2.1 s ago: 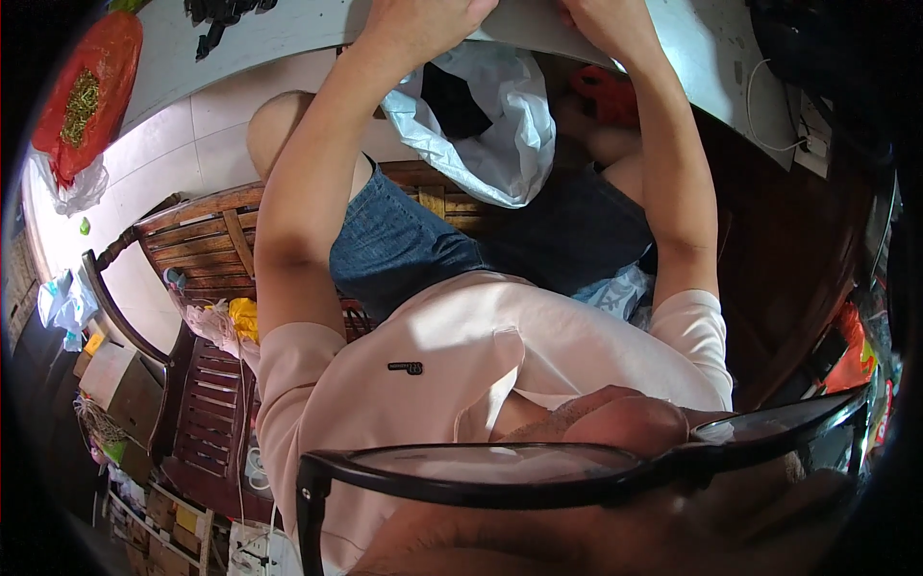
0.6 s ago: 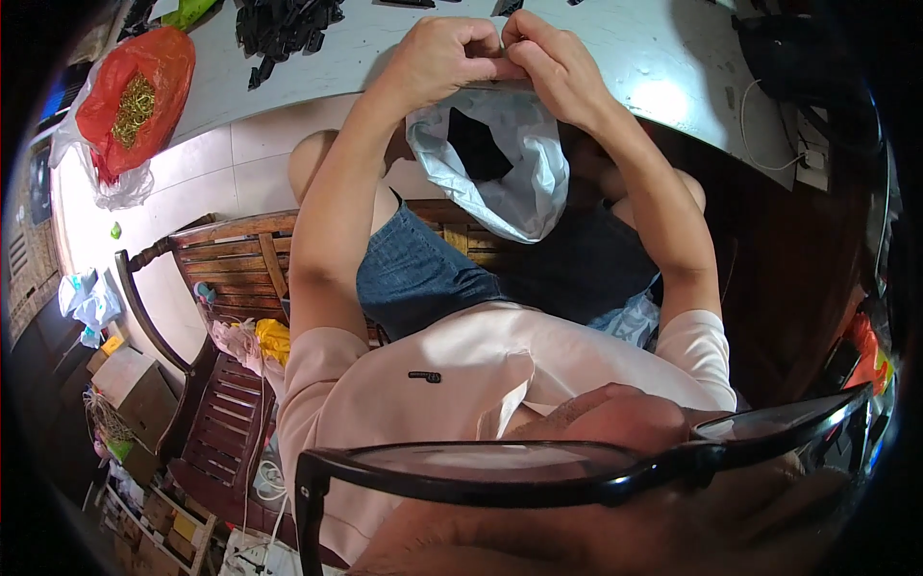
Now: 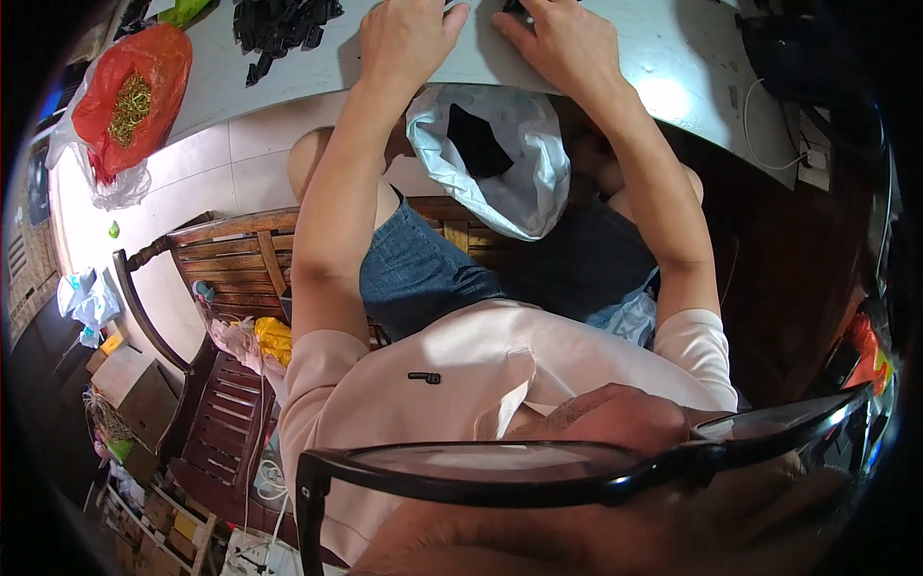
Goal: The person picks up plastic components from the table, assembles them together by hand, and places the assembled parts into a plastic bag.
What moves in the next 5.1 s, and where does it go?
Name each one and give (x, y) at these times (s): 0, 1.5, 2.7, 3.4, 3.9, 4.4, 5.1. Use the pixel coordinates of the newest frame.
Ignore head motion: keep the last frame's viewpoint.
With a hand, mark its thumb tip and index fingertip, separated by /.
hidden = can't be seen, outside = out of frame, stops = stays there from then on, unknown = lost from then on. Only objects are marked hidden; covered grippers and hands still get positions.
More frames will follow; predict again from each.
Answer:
left hand: (463, 5)/outside (473, 22)/(472, 13) (519, 23)/(507, 25) (491, 13)/outside (506, 28)/(504, 12) outside (448, 16)/outside
right hand: (502, 11)/outside outside outside outside (520, 12)/(505, 12) (548, 19)/(522, 14) outside

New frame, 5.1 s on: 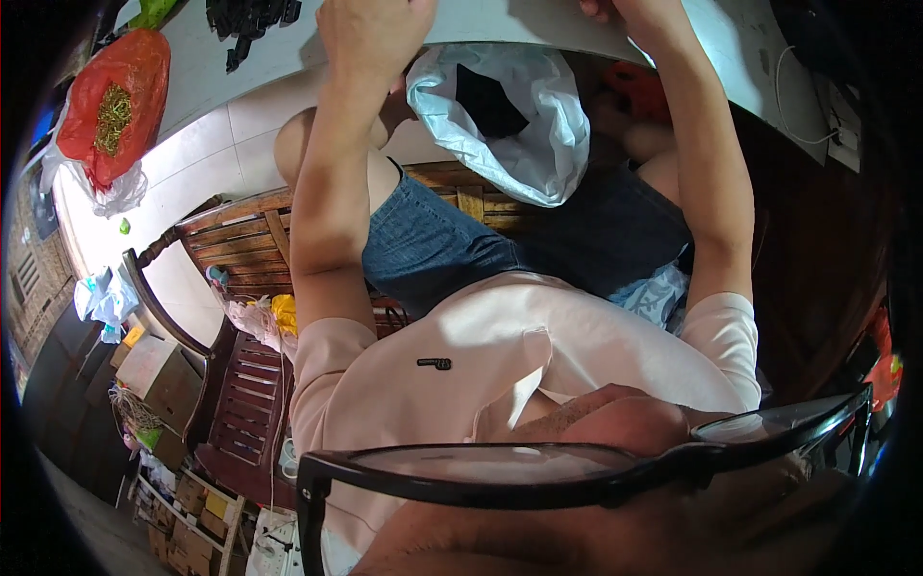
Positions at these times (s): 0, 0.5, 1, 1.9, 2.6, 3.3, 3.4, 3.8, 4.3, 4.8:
left hand: outside outside outside outside (511, 47)/(480, 30) outside outside outside outside outside
right hand: outside outside outside outside (518, 8)/(512, 14) outside outside outside outside outside

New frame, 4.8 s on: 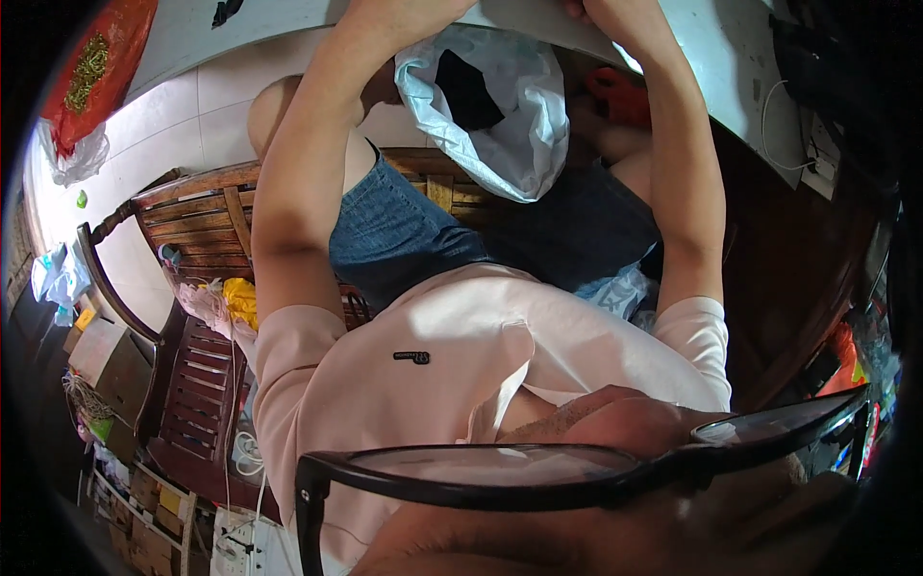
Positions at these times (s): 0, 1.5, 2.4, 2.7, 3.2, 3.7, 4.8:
right hand: outside outside outside/(515, 24) outside unknown

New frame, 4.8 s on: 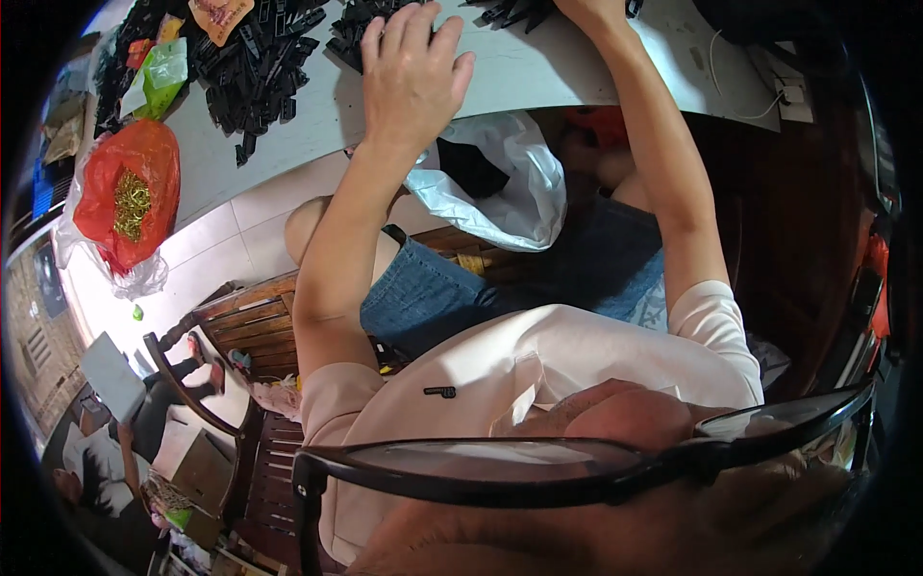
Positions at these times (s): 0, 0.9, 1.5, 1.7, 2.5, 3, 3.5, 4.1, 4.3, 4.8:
flat black plastic piece: hidden hidden hidden (543, 5) (495, 52) hidden hidden hidden hidden hidden
bunch of black plastic pieces: (522, 12) (596, 18) stops
left hand: (466, 53)/(459, 21) (471, 65)/(460, 45) (469, 71)/(468, 57) (469, 67)/(468, 56) (456, 75)/(439, 59) (447, 78)/(434, 71) (447, 77)/(436, 66) (447, 75)/(441, 65) (449, 75)/(444, 64) (441, 85)/(434, 79)
right hand: outside (529, 34)/(516, 10) (521, 19)/(535, 12) (536, 12)/outside (486, 58)/(494, 36) (498, 13)/(507, 32) outside/(490, 26) (483, 41)/(494, 48) (472, 50)/(489, 50) (464, 61)/(480, 59)

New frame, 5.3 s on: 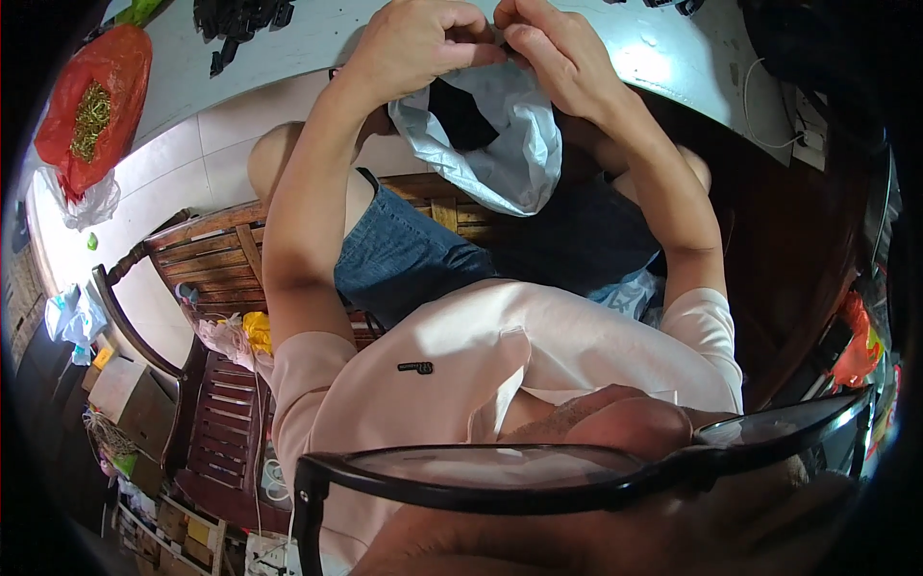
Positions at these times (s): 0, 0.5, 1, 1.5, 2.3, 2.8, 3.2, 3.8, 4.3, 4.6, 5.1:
small black plastic clip piece: hidden hidden hidden hidden hidden hidden hidden outside outside (461, 2) (442, 13)
left hand: (488, 56)/(481, 38) outside (491, 20)/(489, 10) (501, 10)/(498, 0) (490, 10)/outside (487, 15)/(472, 10) (480, 18)/(468, 7) (494, 58)/(481, 37) outside (473, 3)/outside (464, 5)/outside
right hand: (505, 24)/(508, 31) outside outside outside outside outside (501, 8)/outside (503, 40)/(506, 31) outside outside outside

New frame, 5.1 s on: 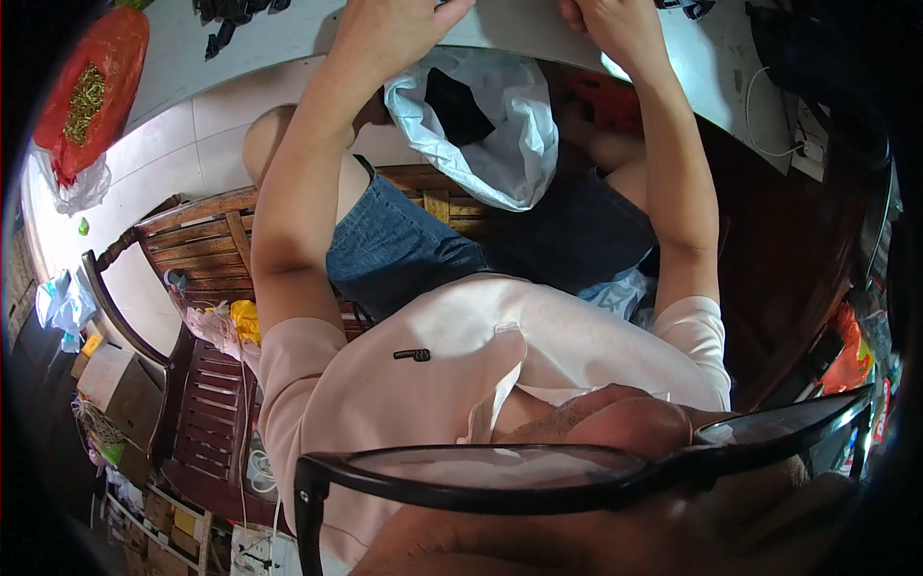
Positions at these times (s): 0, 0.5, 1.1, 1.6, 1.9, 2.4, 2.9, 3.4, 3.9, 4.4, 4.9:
left hand: outside outside outside (453, 5)/outside (458, 4)/outside (479, 55)/(474, 37) outside outside outside outside (468, 3)/outside
right hand: outside outside outside outside outside (506, 33)/(502, 41) outside outside outside outside outside

